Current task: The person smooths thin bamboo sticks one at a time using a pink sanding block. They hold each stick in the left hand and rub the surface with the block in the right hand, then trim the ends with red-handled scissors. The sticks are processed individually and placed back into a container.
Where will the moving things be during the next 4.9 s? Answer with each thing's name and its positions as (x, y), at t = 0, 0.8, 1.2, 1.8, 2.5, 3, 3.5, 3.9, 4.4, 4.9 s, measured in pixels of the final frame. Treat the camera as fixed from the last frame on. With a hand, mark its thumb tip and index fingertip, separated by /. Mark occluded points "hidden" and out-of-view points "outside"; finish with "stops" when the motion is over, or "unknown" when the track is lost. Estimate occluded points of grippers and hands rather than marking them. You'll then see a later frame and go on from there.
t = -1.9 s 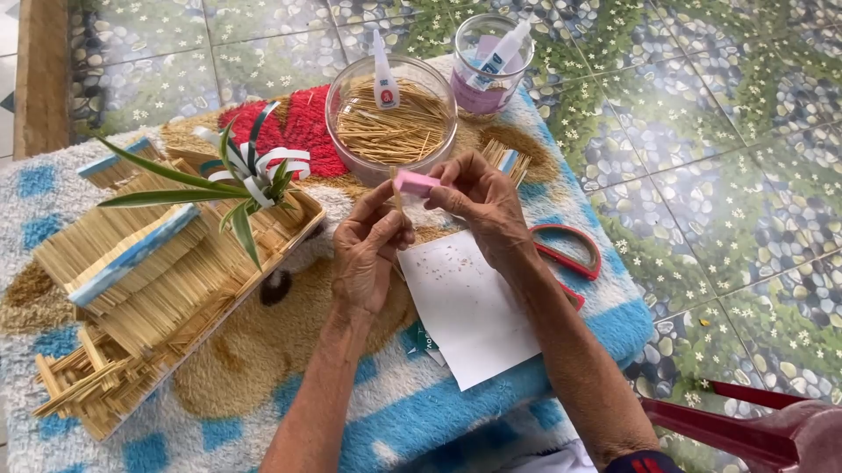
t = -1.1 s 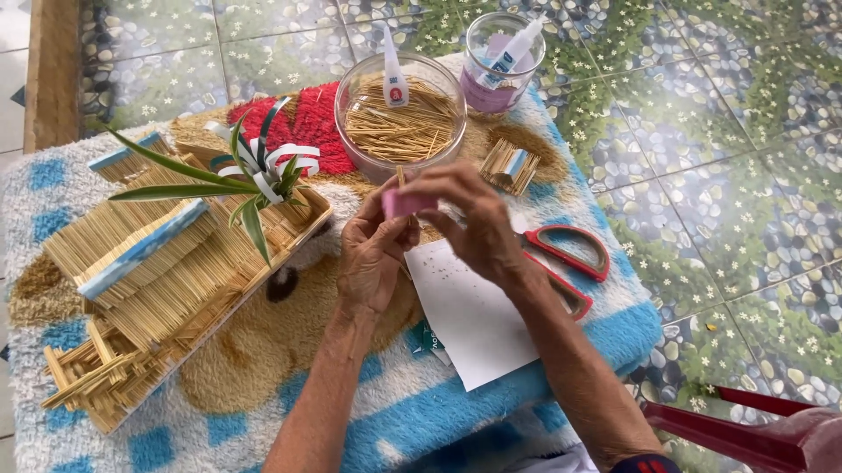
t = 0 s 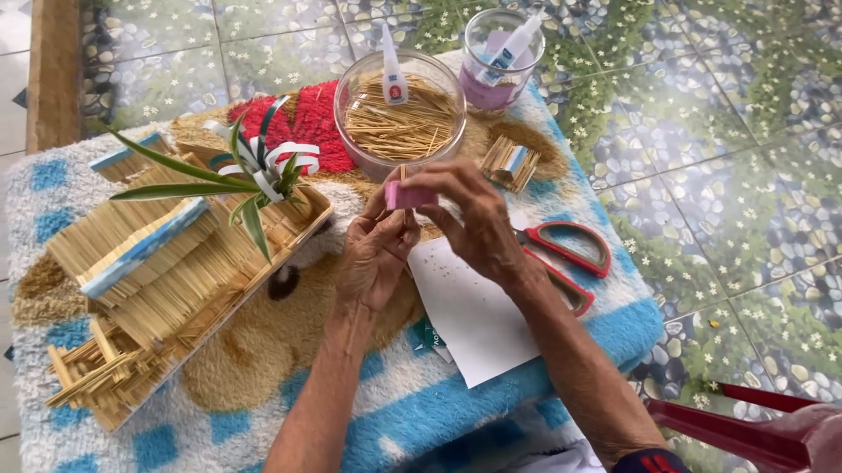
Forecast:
pink sanding block: (410, 196) (431, 202) (424, 200) (425, 200) (429, 196) (428, 197) (428, 198) (439, 201) (447, 188) (421, 196)
thin bamboo stick: (404, 194) (419, 195) (432, 200) (431, 199) (436, 214) (440, 215) (439, 211) (413, 200) (399, 191) (402, 194)
left hand: (401, 214)/(396, 170) (420, 214)/(409, 172) (432, 217)/(425, 178) (433, 218)/(425, 180) (432, 221)/(441, 207) (436, 218)/(436, 207) (433, 220)/(439, 213) (414, 210)/(417, 208) (397, 203)/(394, 178) (405, 210)/(396, 172)
right hand: (416, 206)/(406, 185) (423, 194)/(423, 184) (428, 194)/(433, 191) (433, 205)/(432, 204) (443, 182)/(440, 184) (437, 187)/(441, 191) (441, 181)/(439, 187) (440, 190)/(445, 180) (441, 197)/(439, 176) (419, 204)/(411, 180)

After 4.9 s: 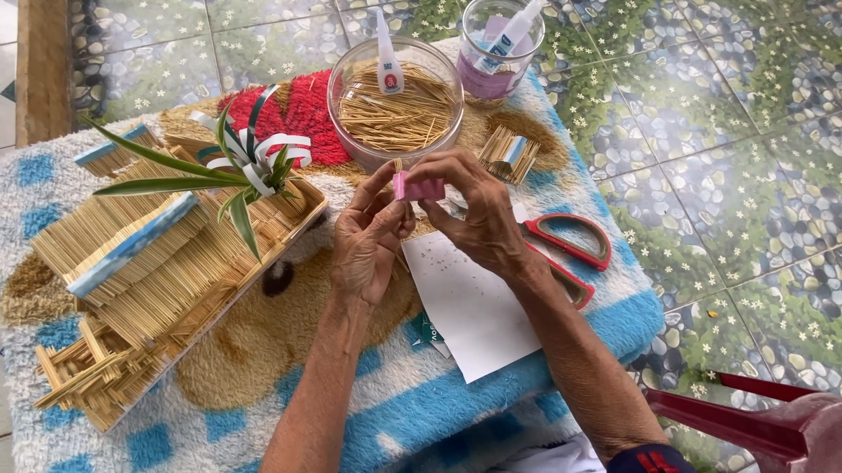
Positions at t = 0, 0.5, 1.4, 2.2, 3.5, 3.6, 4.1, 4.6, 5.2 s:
pink sanding block: (418, 189) (417, 191) (415, 190) (421, 187) (437, 173) (414, 195) (440, 169) (432, 193) hidden
thin bamboo stick: (399, 188) (397, 188) (396, 190) (402, 187) (407, 190) (405, 190) (405, 190) (409, 189) (426, 194)
left hand: (402, 204)/(392, 164) (402, 202)/(392, 162) (402, 203)/(392, 160) (401, 203)/(394, 160) (404, 205)/(400, 165) (406, 205)/(398, 159) (405, 207)/(400, 167) (410, 204)/(402, 162) (427, 209)/(418, 170)
right hand: (417, 198)/(407, 173) (413, 198)/(402, 179) (416, 198)/(401, 183) (424, 193)/(410, 182) (436, 185)/(429, 160) (413, 207)/(400, 188) (439, 180)/(432, 161) (425, 187)/(426, 179) (432, 195)/(433, 194)

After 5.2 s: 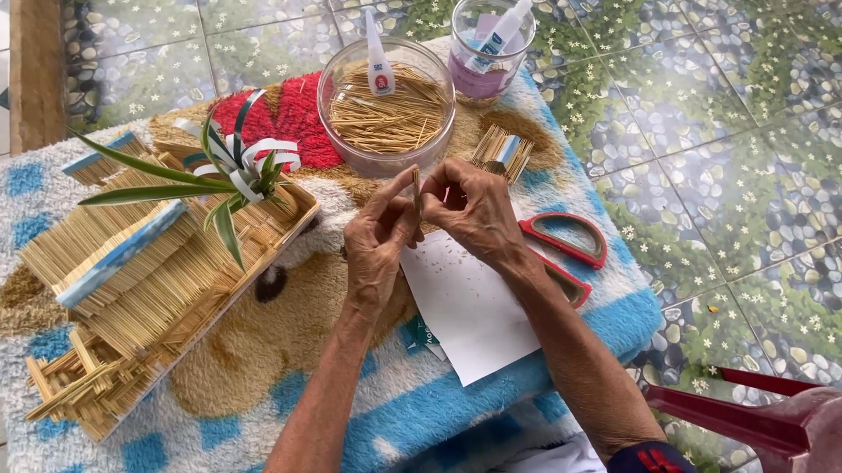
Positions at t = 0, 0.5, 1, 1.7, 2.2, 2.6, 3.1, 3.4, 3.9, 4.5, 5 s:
pink sanding block: hidden hidden (454, 193) (440, 194) (443, 195) (434, 192) (421, 188) (428, 192) (431, 196) (433, 199) (444, 204)
thin bamboo stick: (417, 196) (417, 194) (414, 197) (414, 201) (414, 204) (418, 205) (422, 204) (415, 199) (380, 192) (394, 198) (400, 204)
left hand: (418, 211)/(408, 172) (418, 212)/(408, 170) (416, 212)/(411, 181) (410, 215)/(409, 181) (410, 214)/(414, 181) (411, 216)/(414, 186) (409, 220)/(419, 196) (427, 217)/(418, 190) (386, 199)/(388, 190) (391, 196)/(386, 191) (406, 203)/(402, 198)
right hand: (423, 197)/(424, 196) (418, 191)/(418, 189) (417, 185)/(422, 178) (424, 187)/(422, 191) (420, 186)/(417, 188) (431, 189)/(430, 190) (429, 171)/(422, 167) (438, 166)/(437, 171) (412, 192)/(418, 185) (409, 198)/(407, 192) (409, 205)/(412, 207)

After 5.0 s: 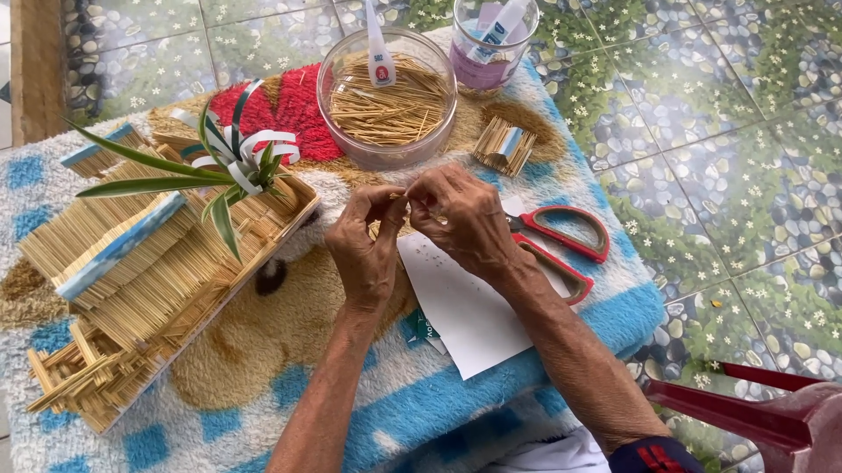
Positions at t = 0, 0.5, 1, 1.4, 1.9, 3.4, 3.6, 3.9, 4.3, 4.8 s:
pink sanding block: (444, 196) (455, 200) (445, 192) (437, 186) (429, 178) (398, 185) (427, 166) (419, 170) (425, 189) hidden
thin bamboo stick: (400, 196) (390, 188) (414, 198) (412, 194) (382, 179) (386, 179) (391, 183) (387, 180) (391, 182) (413, 188)
left hand: (406, 195)/(401, 190) (382, 184)/(383, 182) (415, 199)/(420, 200) (413, 197)/(412, 190) (388, 193)/(382, 169) (388, 202)/(376, 150) (390, 200)/(379, 152) (387, 204)/(377, 154) (390, 203)/(384, 153) (418, 205)/(406, 160)
right hand: (408, 197)/(412, 199) (430, 185)/(429, 184) (410, 180)/(408, 175) (430, 161)/(426, 158) (417, 189)/(416, 165) (400, 196)/(382, 175) (422, 178)/(413, 158) (417, 182)/(405, 157) (415, 198)/(414, 176) (406, 188)/(411, 182)

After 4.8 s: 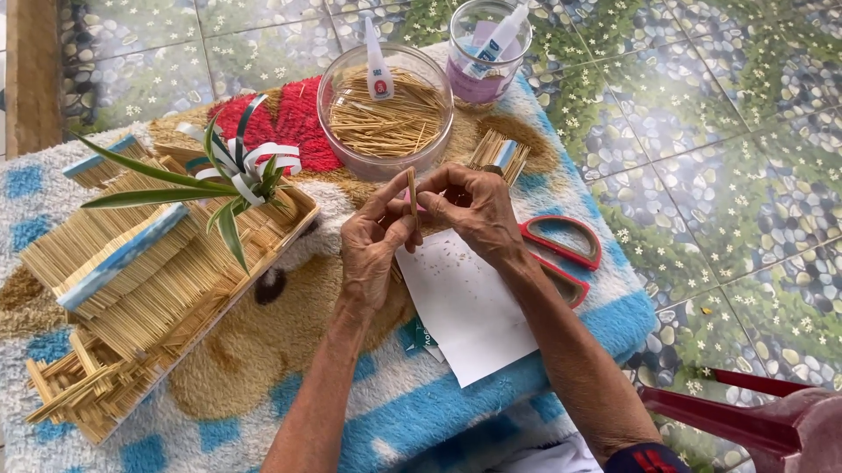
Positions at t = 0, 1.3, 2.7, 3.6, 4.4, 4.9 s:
thin bamboo stick: (413, 200) (417, 200) (412, 201) (421, 203) (420, 215) (399, 201)
left hand: (417, 216)/(406, 172) (418, 212)/(409, 175) (415, 217)/(406, 177) (414, 219)/(411, 180) (408, 213)/(421, 202) (397, 202)/(399, 199)
right hand: (406, 199)/(411, 194) (414, 204)/(414, 201) (425, 195)/(422, 198) (424, 194)/(425, 197) (429, 183)/(426, 183) (420, 192)/(424, 187)

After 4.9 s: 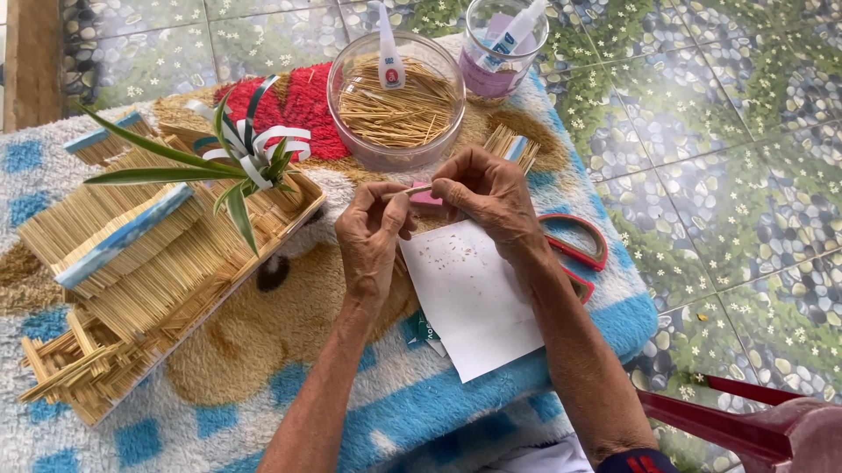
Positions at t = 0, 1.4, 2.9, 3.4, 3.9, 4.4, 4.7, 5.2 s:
pink sanding block: (425, 194) (431, 198) (462, 201) (463, 203) (461, 201) (420, 197) hidden hidden
left hand: (407, 192)/(408, 189) (404, 188)/(403, 185) (397, 188)/(398, 181) (397, 189)/(398, 181) (399, 190)/(398, 181) (404, 191)/(402, 172) (417, 199)/(416, 175) (424, 201)/(424, 180)
right hand: (431, 182)/(434, 178) (424, 192)/(422, 186) (419, 192)/(417, 189) (418, 193)/(418, 188) (418, 192)/(417, 182) (418, 187)/(416, 185) (414, 191)/(414, 187) (421, 198)/(421, 195)

